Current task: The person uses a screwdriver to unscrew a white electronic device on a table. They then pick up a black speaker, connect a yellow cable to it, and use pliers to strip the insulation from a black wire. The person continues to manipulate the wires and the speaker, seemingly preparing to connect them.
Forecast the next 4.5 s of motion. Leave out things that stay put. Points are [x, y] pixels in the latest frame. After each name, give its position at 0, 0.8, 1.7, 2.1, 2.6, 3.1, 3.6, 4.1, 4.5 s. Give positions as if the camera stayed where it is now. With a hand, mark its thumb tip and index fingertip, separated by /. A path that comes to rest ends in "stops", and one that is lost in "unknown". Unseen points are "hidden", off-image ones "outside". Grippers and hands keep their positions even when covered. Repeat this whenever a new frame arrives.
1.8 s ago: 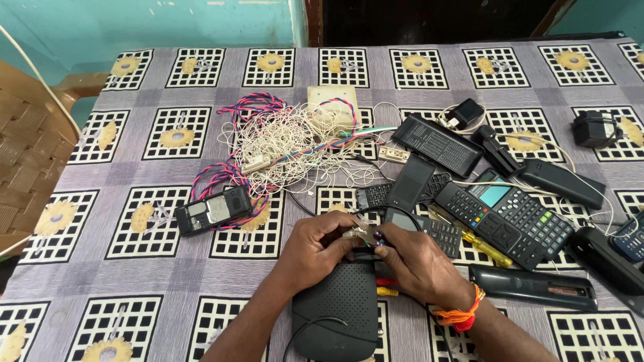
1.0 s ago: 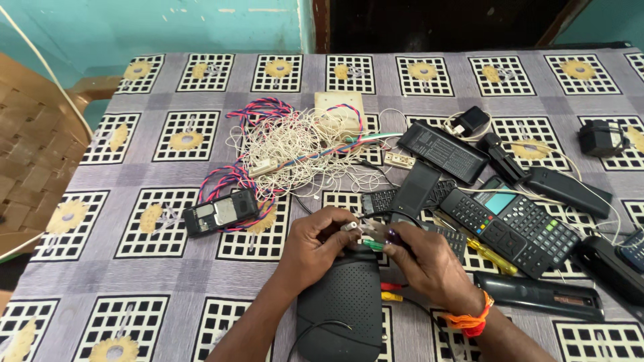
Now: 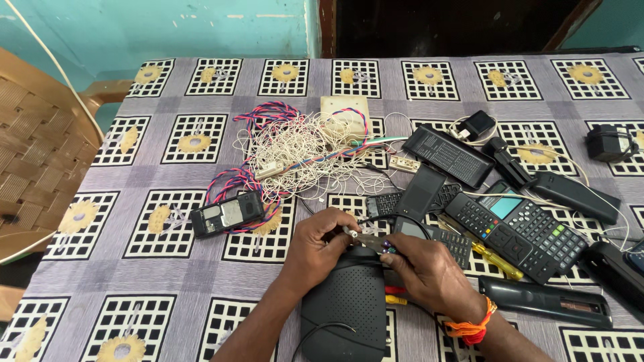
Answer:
purple-handled snips: [381, 245] [383, 244] [383, 245] [382, 245] [384, 246] [434, 204] [364, 225] [356, 218] [355, 219]
cable with white RCA plug: [350, 232] [355, 234] [358, 238] [359, 240] [359, 239] [353, 227] [313, 199] [321, 206] [361, 235]
left hand: [348, 237]/[355, 230] [357, 240]/[362, 234] [361, 246]/[371, 234] [361, 247]/[370, 236] [362, 246]/[371, 234] [351, 234]/[359, 219] [318, 207]/[314, 185] [326, 211]/[328, 197] [354, 243]/[360, 193]
right hand: [384, 257]/[386, 251] [385, 255]/[389, 250] [386, 256]/[388, 253] [385, 255]/[390, 256] [390, 250]/[393, 254] [431, 218]/[428, 207] [379, 243]/[375, 215] [372, 227]/[359, 200] [376, 239]/[366, 222]

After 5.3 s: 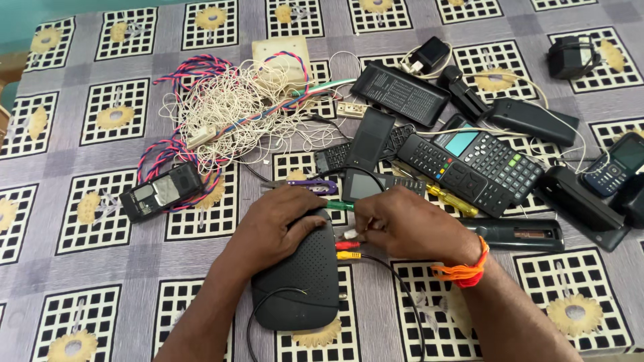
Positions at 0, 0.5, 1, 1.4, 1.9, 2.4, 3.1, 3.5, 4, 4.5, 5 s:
black set-top box (speaker): [296, 271] [298, 271] [299, 268] [299, 269] [299, 270] [301, 269] [295, 275] [290, 278] [282, 286] [283, 284] [281, 292]
cable with white RCA plug: [351, 234] [347, 233] [346, 233] [348, 234] [343, 237] [342, 237] [346, 237] [333, 232] [317, 230] [317, 229] [315, 236]
left hand: [321, 222]/[321, 204] [319, 217]/[320, 209] [319, 213]/[321, 207] [319, 214]/[320, 207] [319, 213]/[320, 207] [319, 210]/[318, 204] [316, 214]/[316, 207] [310, 216]/[305, 208] [298, 211]/[295, 210] [297, 210]/[296, 209] [299, 215]/[293, 219]
right hand: [367, 236]/[365, 230] [367, 231]/[362, 228] [363, 234]/[362, 230] [362, 230]/[360, 226] [354, 237]/[353, 231] [356, 232]/[352, 230] [370, 229]/[362, 217] [381, 215]/[372, 211] [362, 237]/[383, 207] [413, 167]/[416, 173] [411, 171]/[404, 165]

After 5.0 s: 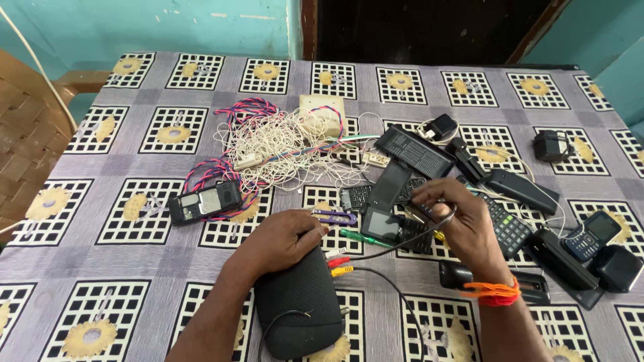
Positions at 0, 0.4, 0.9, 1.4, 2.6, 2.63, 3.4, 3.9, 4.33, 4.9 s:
black set-top box (speaker): [298, 300] [299, 290] [299, 292] [291, 300] [290, 295] [290, 295] [291, 294] [298, 282] [303, 280] [303, 280]
black power cable with barrel plug: [344, 161] [344, 161] [344, 161] [344, 161] [420, 94] [428, 86] [390, 210] [349, 229] [291, 209] [289, 218]
left hand: [323, 232]/[315, 236] [323, 234]/[315, 236] [325, 233]/[313, 237] [325, 237]/[315, 239] [326, 238]/[316, 239] [326, 238]/[316, 238] [327, 239]/[316, 238] [339, 238]/[335, 218] [295, 207]/[298, 205] [306, 213]/[305, 212]
right hand: [429, 204]/[420, 201] [446, 206]/[454, 190] [422, 297]/[409, 258] [377, 184]/[381, 178] [411, 126]/[409, 129] [416, 119]/[414, 122] [393, 206]/[394, 203] [357, 231]/[359, 224] [403, 209]/[397, 204] [458, 188]/[455, 183]

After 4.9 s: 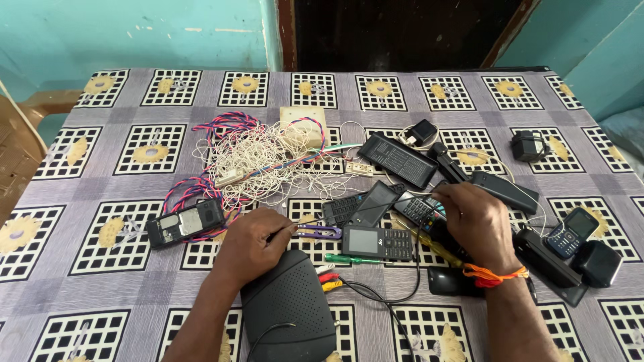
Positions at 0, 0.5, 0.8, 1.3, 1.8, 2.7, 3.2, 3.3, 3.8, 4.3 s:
black set-top box (speaker): [288, 307] [288, 307] [288, 307] [288, 307] [288, 307] [288, 309] [277, 320] [278, 319] [293, 315] [290, 320]
black power cable with barrel plug: [274, 235] [311, 236] [326, 243] [331, 255] [332, 255] [333, 272] [333, 293] [333, 291] [332, 277] [329, 279]
left hand: [291, 229]/[289, 228] [317, 237]/[314, 228] [329, 253]/[328, 229] [332, 262]/[333, 251] [332, 266]/[338, 247] [312, 291]/[302, 248] [296, 277]/[283, 252] [287, 271]/[271, 249] [336, 351]/[277, 264] [308, 350]/[270, 275]
right hand: [443, 194]/[439, 190] [471, 194]/[458, 178] [375, 248]/[374, 230] [354, 262]/[351, 252] [354, 274]/[350, 261] [346, 281]/[345, 270] [346, 295]/[348, 288] [347, 292]/[348, 285] [344, 280]/[347, 275] [343, 280]/[341, 277]

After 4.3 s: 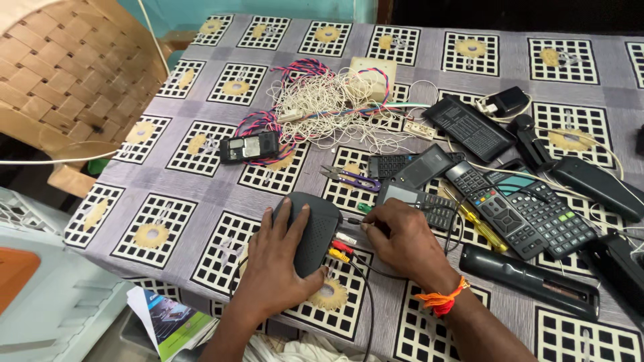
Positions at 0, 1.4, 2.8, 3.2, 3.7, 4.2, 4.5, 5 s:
black set-top box (speaker): [303, 234] [306, 234] [309, 233] [306, 232] [288, 216] [289, 201] [290, 202] [292, 194]
black power cable with barrel plug: [353, 221] [347, 233] [348, 234] [346, 234] [334, 242] [330, 231] stops
left hand: [321, 274]/[304, 204] [313, 275]/[303, 206] [319, 274]/[308, 209] [320, 274]/[309, 208] [293, 258]/[302, 209] [294, 240]/[295, 207] [288, 242]/[298, 205] [286, 233]/[298, 199]
right hand: [366, 226]/[367, 223] [360, 238]/[364, 237] [352, 237]/[358, 238] [350, 236]/[355, 236] [347, 253]/[353, 251] [336, 246]/[342, 245] [334, 242]/[343, 246] [340, 255]/[342, 243]

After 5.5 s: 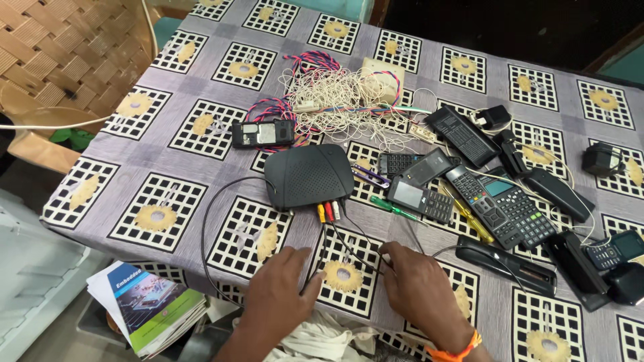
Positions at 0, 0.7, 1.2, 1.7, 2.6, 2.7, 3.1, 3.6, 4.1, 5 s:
black set-top box (speaker): [309, 176] [309, 176] [309, 176] [309, 176] [309, 176] [309, 176] [309, 176] [315, 174] [319, 176] [195, 163]
cable with white RCA plug: [336, 210] [336, 210] [335, 210] [335, 215] [340, 206] [341, 205] [343, 206] [347, 204] [355, 204] [238, 183]
cable with yellow RCA plug: [321, 213] [321, 213] [320, 212] [319, 217] [326, 207] [326, 208] [329, 209] [334, 207] [341, 210] [222, 191]
black power cable with barrel plug: [343, 207] [344, 210] [343, 210] [341, 214] [347, 203] [348, 203] [350, 204] [353, 202] [360, 203] [237, 181]
left hand: [318, 275]/[306, 251] [310, 345]/[311, 330] [338, 349]/[338, 334] [331, 251]/[323, 238] [333, 235]/[334, 229] [333, 234]/[334, 229] [334, 229]/[340, 232] [336, 257]/[337, 230] [319, 222]/[318, 178] [198, 202]/[188, 172]
right hand: [386, 268]/[384, 252] [364, 311]/[368, 271] [349, 315]/[356, 279] [341, 321]/[340, 285] [344, 232]/[343, 233] [344, 231]/[343, 233] [338, 238]/[341, 235] [344, 242]/[343, 235] [357, 239]/[359, 227] [274, 220]/[271, 199]

